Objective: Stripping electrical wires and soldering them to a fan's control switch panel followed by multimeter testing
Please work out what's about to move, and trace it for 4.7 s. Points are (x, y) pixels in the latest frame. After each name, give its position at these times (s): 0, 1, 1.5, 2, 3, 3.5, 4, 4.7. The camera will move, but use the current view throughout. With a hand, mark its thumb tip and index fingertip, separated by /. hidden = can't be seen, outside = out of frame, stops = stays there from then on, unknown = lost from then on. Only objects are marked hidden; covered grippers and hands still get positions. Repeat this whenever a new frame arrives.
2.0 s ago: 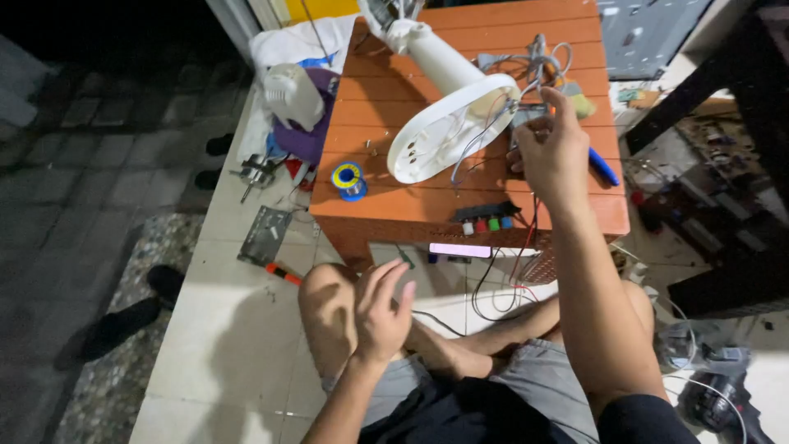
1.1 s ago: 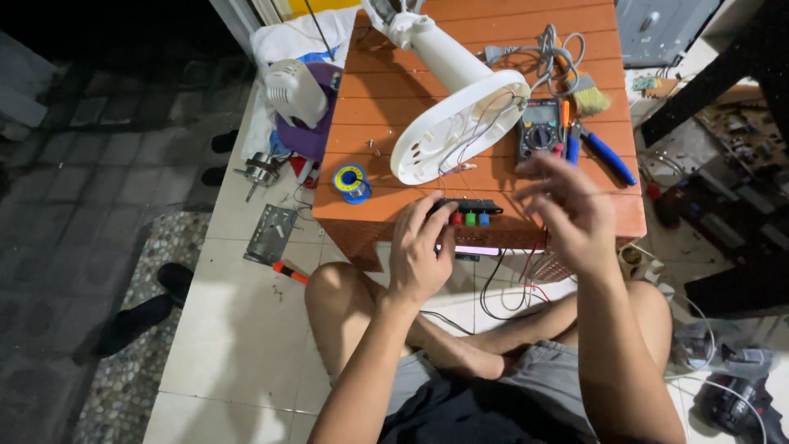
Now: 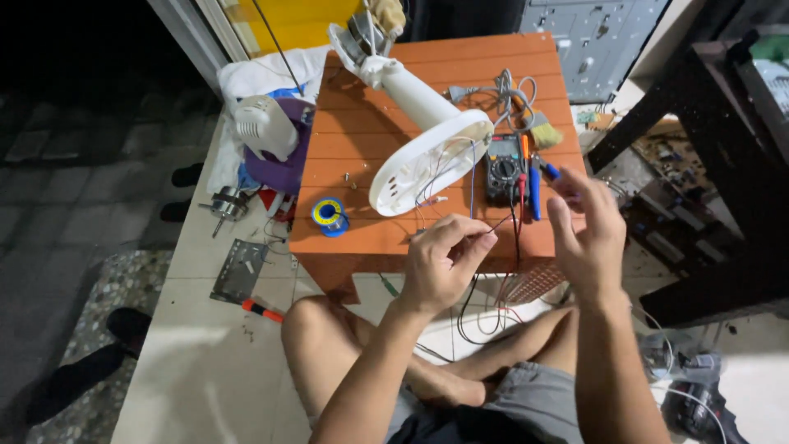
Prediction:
blue-handled cutting pliers: (541, 176) (544, 235) (526, 233) (610, 162) (548, 196) stops
orange and black soldering iron: (249, 305) (249, 305) (249, 305) (249, 305) (249, 305) (249, 305) (249, 305) (236, 275)
left hand: (492, 238)/(491, 232) (501, 211)/(503, 209) (493, 206)/(498, 203) (497, 203)/(507, 208) (478, 230)/(478, 226) (425, 234)/(427, 233) (249, 307)/(265, 325) (255, 293)/(250, 294)
right hand: (555, 194)/(562, 167) (545, 254)/(552, 241) (518, 244)/(512, 243) (628, 189)/(619, 190) (476, 240)/(466, 227) (460, 235)/(455, 233) (488, 349)/(495, 337) (453, 367)/(447, 356)

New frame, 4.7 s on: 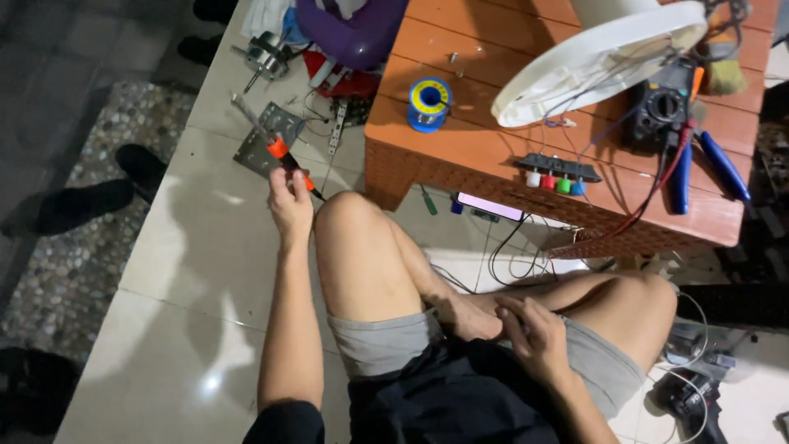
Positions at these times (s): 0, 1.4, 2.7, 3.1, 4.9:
orange and black soldering iron: (277, 147) (735, 216) (773, 175) (701, 218) hidden
blue and yellow solder spool: (429, 105) (429, 105) (559, 223) (597, 267) (540, 219)
left hand: (297, 174)/(290, 172) (492, 125)/(435, 90) (596, 226)/(586, 199) (630, 277)/(623, 247) (570, 205)/(565, 205)
right hand: (504, 311)/(500, 298) (668, 273)/(700, 241) (681, 212)/(699, 206) (638, 244)/(640, 258) unknown

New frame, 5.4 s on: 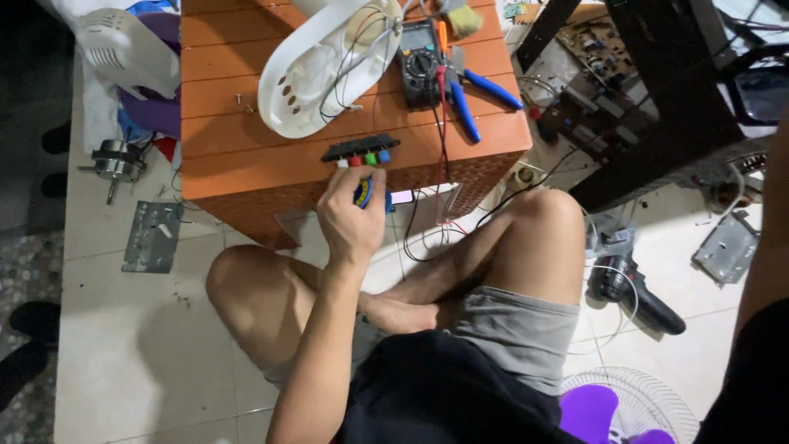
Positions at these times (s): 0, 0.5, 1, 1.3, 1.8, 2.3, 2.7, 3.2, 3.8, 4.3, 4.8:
orange and black soldering iron: hidden hidden hidden outside (496, 40) (491, 79) (478, 89) (472, 92) stops
blue and yellow solder spool: (366, 194) (365, 194) (347, 209) (344, 202) (340, 202) (344, 191) (353, 195) stops
left hand: (380, 172)/(377, 176) (376, 173)/(372, 176) (358, 187)/(358, 188) (354, 180)/(357, 184) (353, 178)/(356, 180) (356, 168)/(359, 176) (365, 173)/(367, 178) stops

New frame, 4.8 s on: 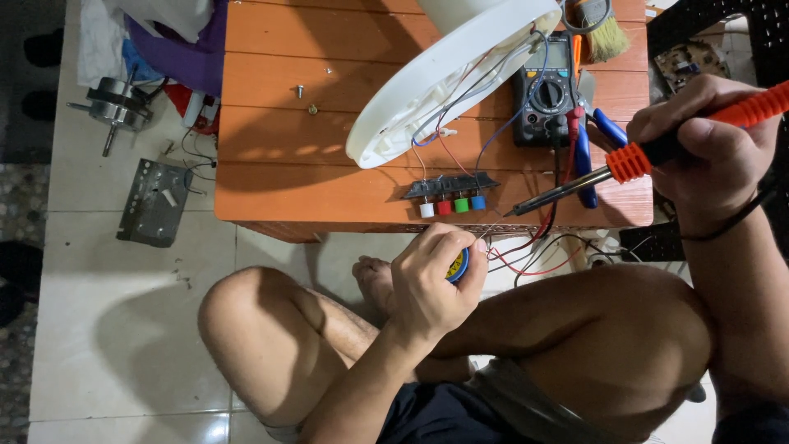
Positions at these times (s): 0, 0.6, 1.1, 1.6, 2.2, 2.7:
orange and black soldering iron: (627, 163) (630, 161) (631, 162) (626, 161) (779, 41) (673, 156)
blue and yellow solder spool: (457, 264) (457, 264) (456, 266) (454, 267) (445, 274) (441, 263)
left hand: (475, 239)/(474, 246) (474, 239)/(474, 246) (475, 239)/(474, 245) (475, 242)/(473, 247) (463, 247)/(466, 243) (463, 232)/(462, 233)
right hand: (685, 131)/(661, 130) (683, 128)/(660, 128) (684, 128)/(658, 129) (681, 131)/(653, 128) outside (729, 139)/(704, 127)

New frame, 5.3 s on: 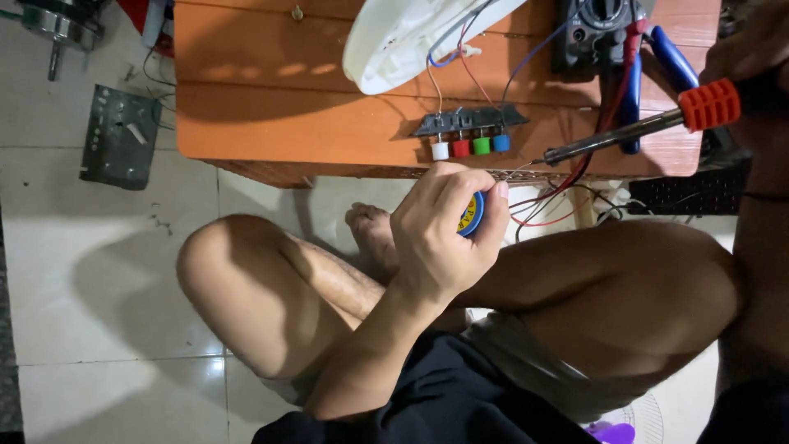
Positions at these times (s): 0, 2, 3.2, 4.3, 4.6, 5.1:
orange and black soldering iron: (709, 106) outside (672, 205) (607, 194) (608, 200) (633, 198)
blue and yellow solder spool: (470, 212) (255, 52) (263, 64) stops
flat metal cutter blade: hidden hidden (662, 6) (683, 33) (744, 20) outside
left hand: (495, 180)/(493, 189) (279, 30)/(212, 7) (643, 273)/(650, 244) (577, 253)/(606, 230) (587, 256)/(612, 237) (622, 240)/(606, 213)
right hand: (782, 76)/(737, 75) outside outside/(703, 15) (741, 41)/(728, 11) outside outside

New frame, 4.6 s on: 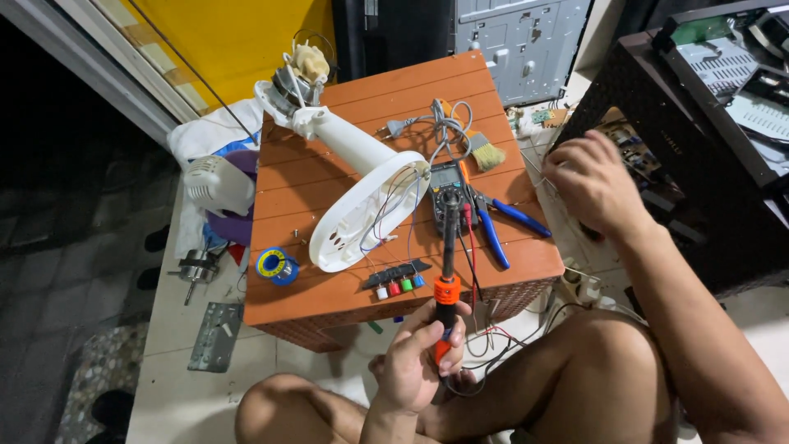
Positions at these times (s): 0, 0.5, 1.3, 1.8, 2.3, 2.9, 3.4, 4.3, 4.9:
orange and black soldering iron: (446, 291) (469, 288) (468, 287) (468, 287) (466, 285) (464, 287) (463, 287) (452, 290) (449, 290)
flat metal cutter blade: (542, 180) (537, 175) (506, 186) (505, 188) (503, 191) (495, 196) (498, 192) (488, 192) (506, 168)
left hand: (440, 324)/(466, 313) (461, 311)/(467, 301) (458, 308)/(471, 296) (461, 308)/(473, 303) (460, 307)/(465, 307) (457, 305)/(467, 306) (451, 304)/(461, 315) (439, 304)/(467, 314) (436, 305)/(460, 326)
right hand: (552, 175)/(544, 172) (548, 190)/(554, 178) (518, 203)/(524, 191) (520, 198)/(524, 190) (519, 205)/(523, 194) (519, 201)/(519, 192) (519, 198)/(521, 189) (519, 198)/(514, 189) (520, 192)/(516, 184)

